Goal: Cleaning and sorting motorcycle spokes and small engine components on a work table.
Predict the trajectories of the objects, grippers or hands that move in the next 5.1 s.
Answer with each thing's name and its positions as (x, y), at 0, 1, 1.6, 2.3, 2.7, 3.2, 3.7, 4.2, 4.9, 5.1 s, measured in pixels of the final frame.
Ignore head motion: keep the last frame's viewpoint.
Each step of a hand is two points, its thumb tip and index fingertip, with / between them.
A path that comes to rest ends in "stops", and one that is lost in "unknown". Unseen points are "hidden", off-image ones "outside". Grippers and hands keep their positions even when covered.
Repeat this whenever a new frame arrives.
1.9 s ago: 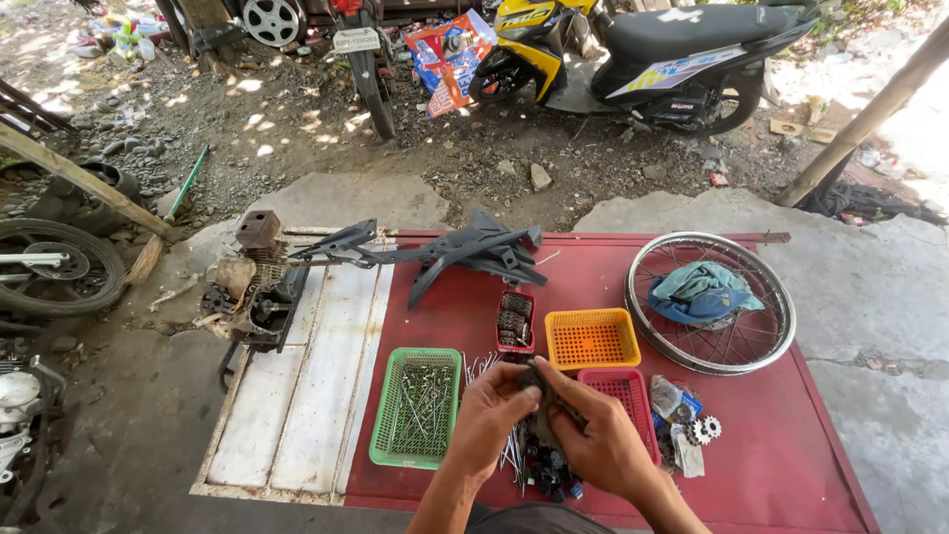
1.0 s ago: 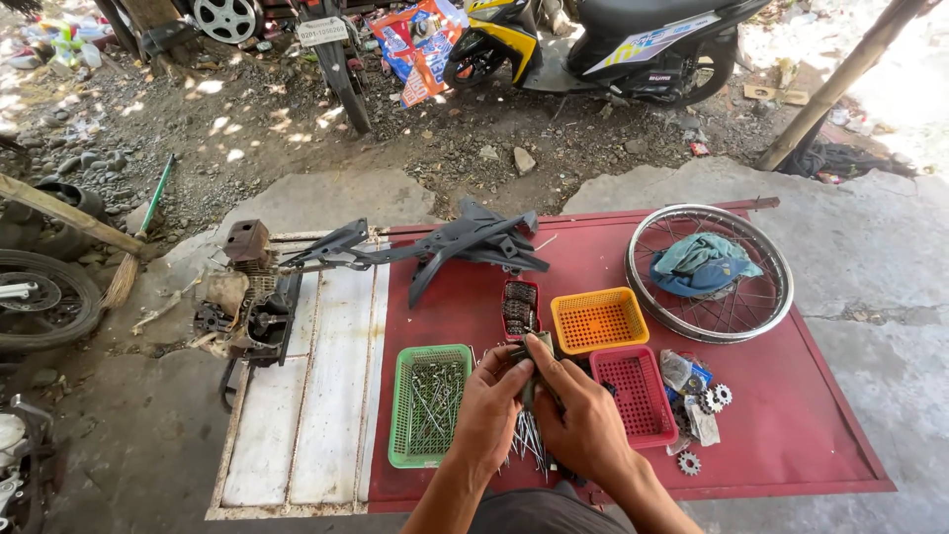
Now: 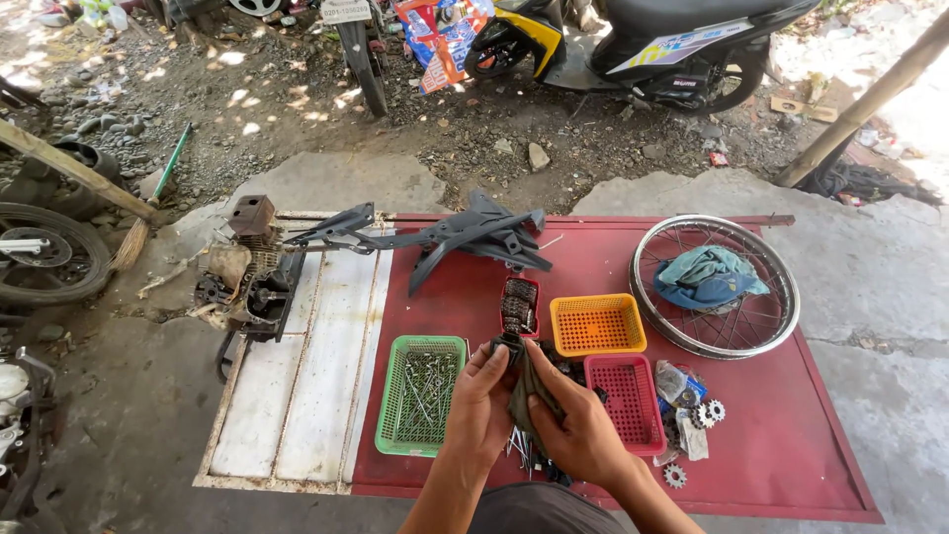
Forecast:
olive green rag: (528, 389) (531, 374) (533, 383) (505, 374) (555, 380) (600, 418) (554, 365) (535, 346) (547, 370) (541, 398)
small black plastic part: (507, 350) (531, 332) (523, 349) (502, 348) (547, 359) (575, 398) (537, 350) (508, 342) (530, 360) (528, 381)
left hand: (502, 353)/(509, 346) (529, 341)/(533, 321) (523, 357)/(523, 345) (502, 362)/(510, 352) (551, 373)/(556, 360) (580, 411)/(576, 394) (539, 364)/(541, 345) (509, 362)/(511, 337) (538, 377)/(536, 353) (544, 413)/(542, 390)
right hand: (538, 410)/(530, 344) (549, 390)/(546, 322) (539, 391)/(535, 321) (511, 378)/(516, 341) (561, 376)/(556, 344) (598, 397)/(585, 386) (552, 372)/(549, 342) (522, 346)/(545, 321) (544, 371)/(541, 349) (549, 401)/(540, 381)

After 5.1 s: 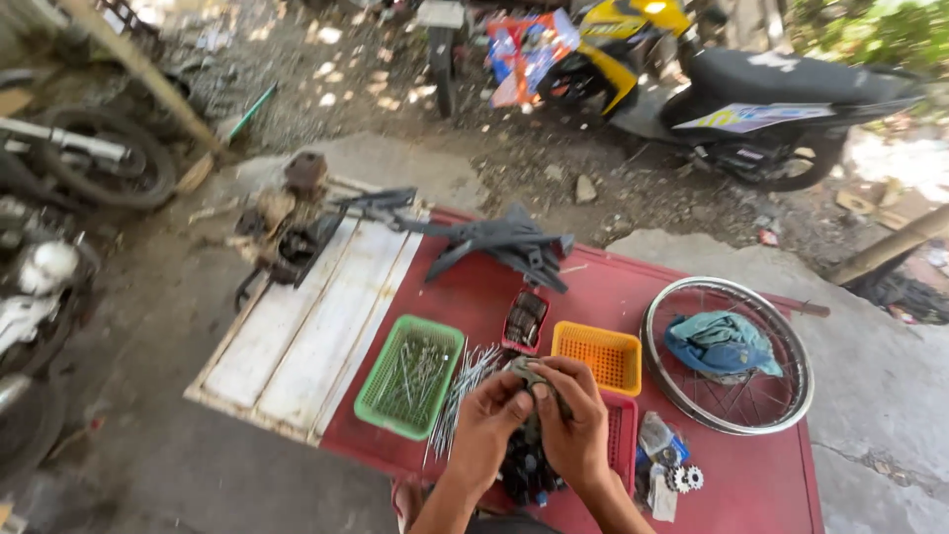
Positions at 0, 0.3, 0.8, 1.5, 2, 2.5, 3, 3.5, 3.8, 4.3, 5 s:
olive green rag: (529, 386) (520, 411) (495, 343) (506, 339) (571, 365) (550, 358) (555, 349) (615, 390) (653, 431) (606, 400) (580, 400)
small black plastic part: (523, 372) (506, 394) (504, 336) hidden hidden hidden (547, 349) (578, 391) (606, 438) (575, 418) (603, 459)
left hand: (529, 403)/(533, 383) (517, 413)/(511, 396) (492, 335)/(497, 320) (504, 337)/(512, 329) (568, 359)/(568, 351) (552, 353)/(551, 339) (537, 348)/(554, 322) (593, 389)/(599, 362) (638, 421)/(638, 408) (593, 393)/(588, 385) (557, 387)/(547, 380)
right hand: (536, 390)/(532, 370) (533, 420)/(520, 384) (502, 364)/(503, 327) (512, 344)/(516, 315) (582, 389)/(576, 342) (560, 371)/(558, 329) (570, 347)/(572, 322) (635, 390)/(628, 376) (655, 425)/(657, 415) (608, 393)/(609, 393) (587, 395)/(585, 393)

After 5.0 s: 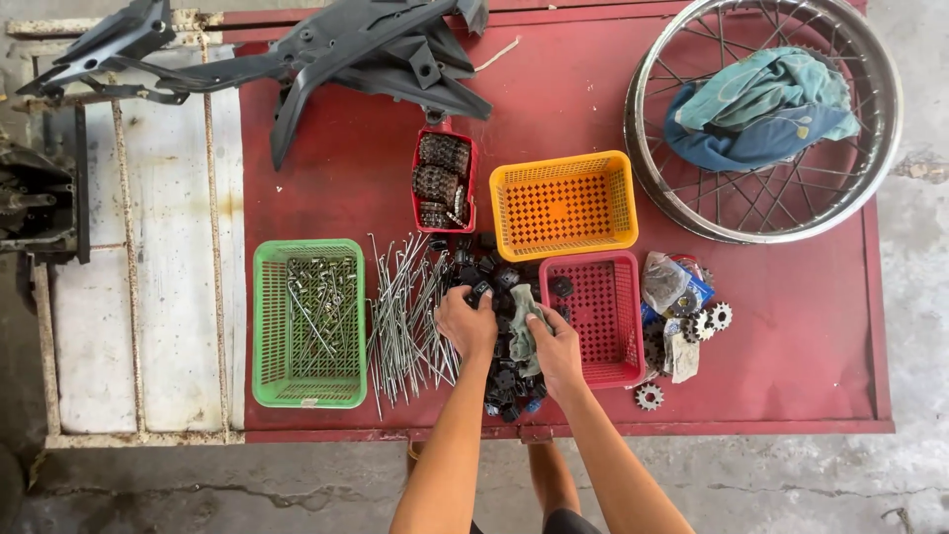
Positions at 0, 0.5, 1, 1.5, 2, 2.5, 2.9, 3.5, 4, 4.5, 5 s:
olive green rag: (522, 325) (495, 475) outside hidden hidden hidden hidden hidden hidden hidden hidden
small black plastic part: (479, 294) (473, 448) outside outside outside outside outside hidden hidden hidden hidden
left hand: (487, 295)/(470, 291) (492, 488)/(476, 417) outside unknown
right hand: (531, 317)/(528, 307) (519, 499)/(512, 451) outside unknown

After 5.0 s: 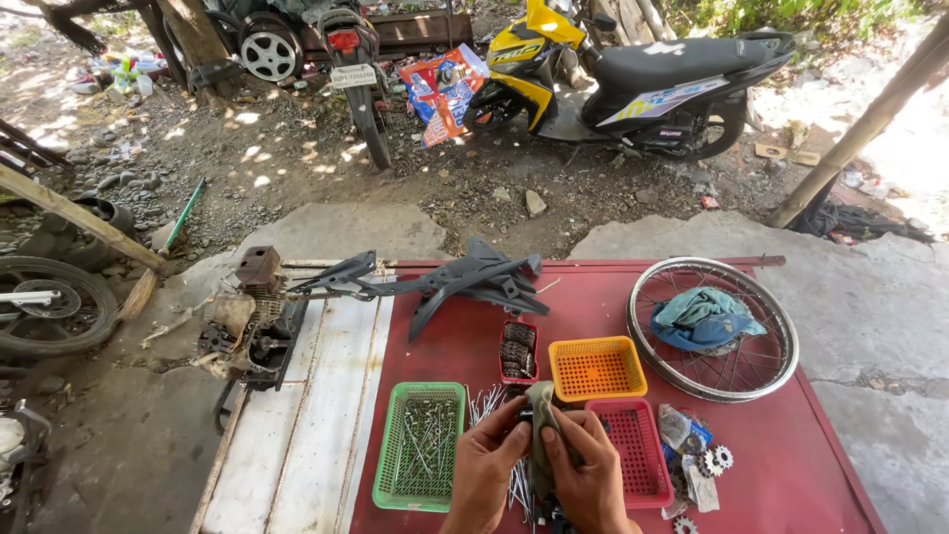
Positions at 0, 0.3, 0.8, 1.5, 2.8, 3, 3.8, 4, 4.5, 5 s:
olive green rag: (541, 423) (534, 423) (538, 426) (539, 419) (543, 427) (537, 434) (543, 426) (543, 417) (557, 435) (550, 439)
left hand: (528, 433)/(529, 399) (516, 417)/(520, 391) (517, 420)/(518, 395) (519, 422)/(526, 402) (534, 436)/(538, 415) (522, 420)/(517, 399) (525, 417)/(530, 397) (550, 435)/(551, 407) (539, 431)/(544, 410) (531, 426)/(537, 402)
right hand: (544, 435)/(541, 408) (537, 440)/(535, 409) (544, 444)/(538, 414) (547, 436)/(536, 418) (551, 435)/(537, 417) (541, 449)/(535, 419) (550, 441)/(538, 405) (553, 429)/(540, 395) (563, 433)/(550, 408) (554, 443)/(540, 410)

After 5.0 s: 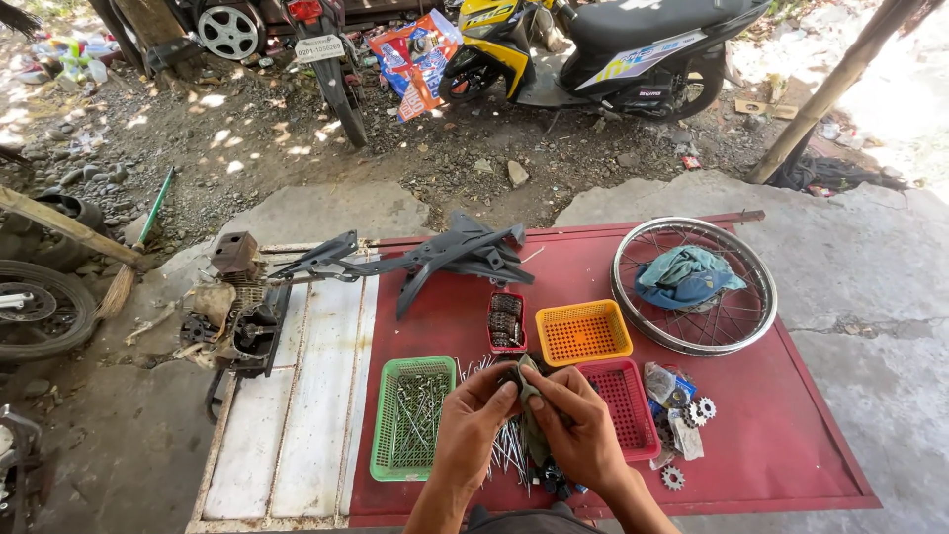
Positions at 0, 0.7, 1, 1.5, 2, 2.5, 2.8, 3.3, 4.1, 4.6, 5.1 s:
olive green rag: (531, 400) (529, 404) (525, 400) (527, 406) (527, 410) (534, 389) (531, 395) (536, 379) (524, 404) (525, 392) (530, 386)
left hand: (512, 389)/(519, 366) (510, 393)/(528, 380) (502, 386)/(521, 368) (502, 387)/(516, 393) (511, 398)/(525, 376) (517, 398)/(523, 366) (500, 385)/(518, 382) (500, 384)/(518, 379) (493, 380)/(508, 362) (499, 386)/(515, 360) (500, 385)/(511, 365)
right hand: (534, 404)/(520, 373) (533, 407)/(524, 376) (523, 405)/(519, 377) (521, 409)/(524, 392) (520, 401)/(521, 389) (527, 381)/(526, 371) (522, 385)/(521, 372) (525, 366)/(524, 355) (514, 401)/(517, 388) (519, 382)/(524, 368) (522, 377)/(523, 371)

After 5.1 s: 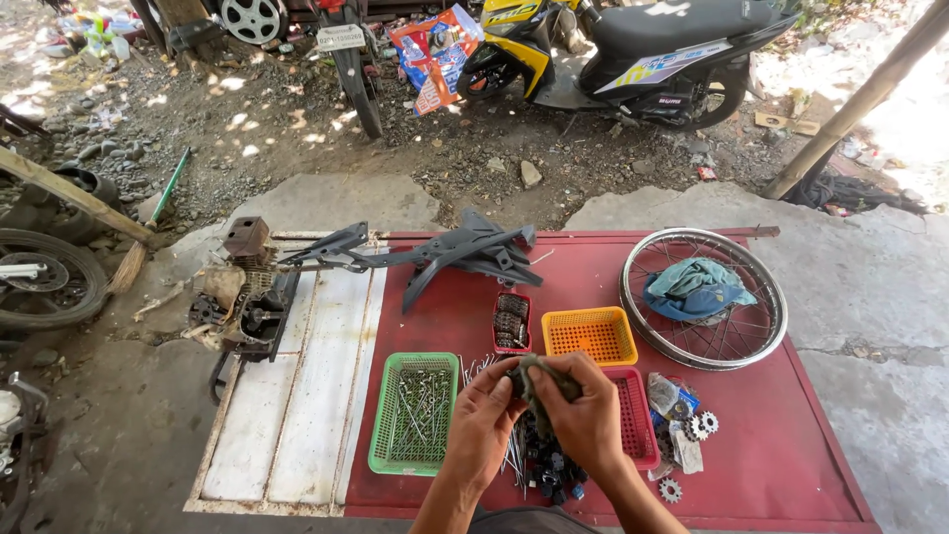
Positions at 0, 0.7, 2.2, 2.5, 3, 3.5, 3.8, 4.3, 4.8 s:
small black plastic part: (516, 380) (514, 370) (516, 385) (512, 384) (531, 398) (512, 386) (515, 389) (520, 384) (523, 393)
left hand: (509, 383)/(521, 363) (506, 380)/(513, 359) (523, 410)/(519, 368) (503, 393)/(511, 364) (518, 403)/(531, 379) (509, 393)/(515, 365) (522, 402)/(519, 373) (524, 408)/(520, 373) (531, 423)/(527, 383)
right hand: (532, 376)/(533, 370) (528, 396)/(529, 387) (535, 373)/(529, 366) (533, 391)/(532, 381) (545, 374)/(546, 365) (529, 390)/(532, 383) (525, 387)/(525, 376) (532, 381)/(532, 377) (536, 369)/(535, 374)

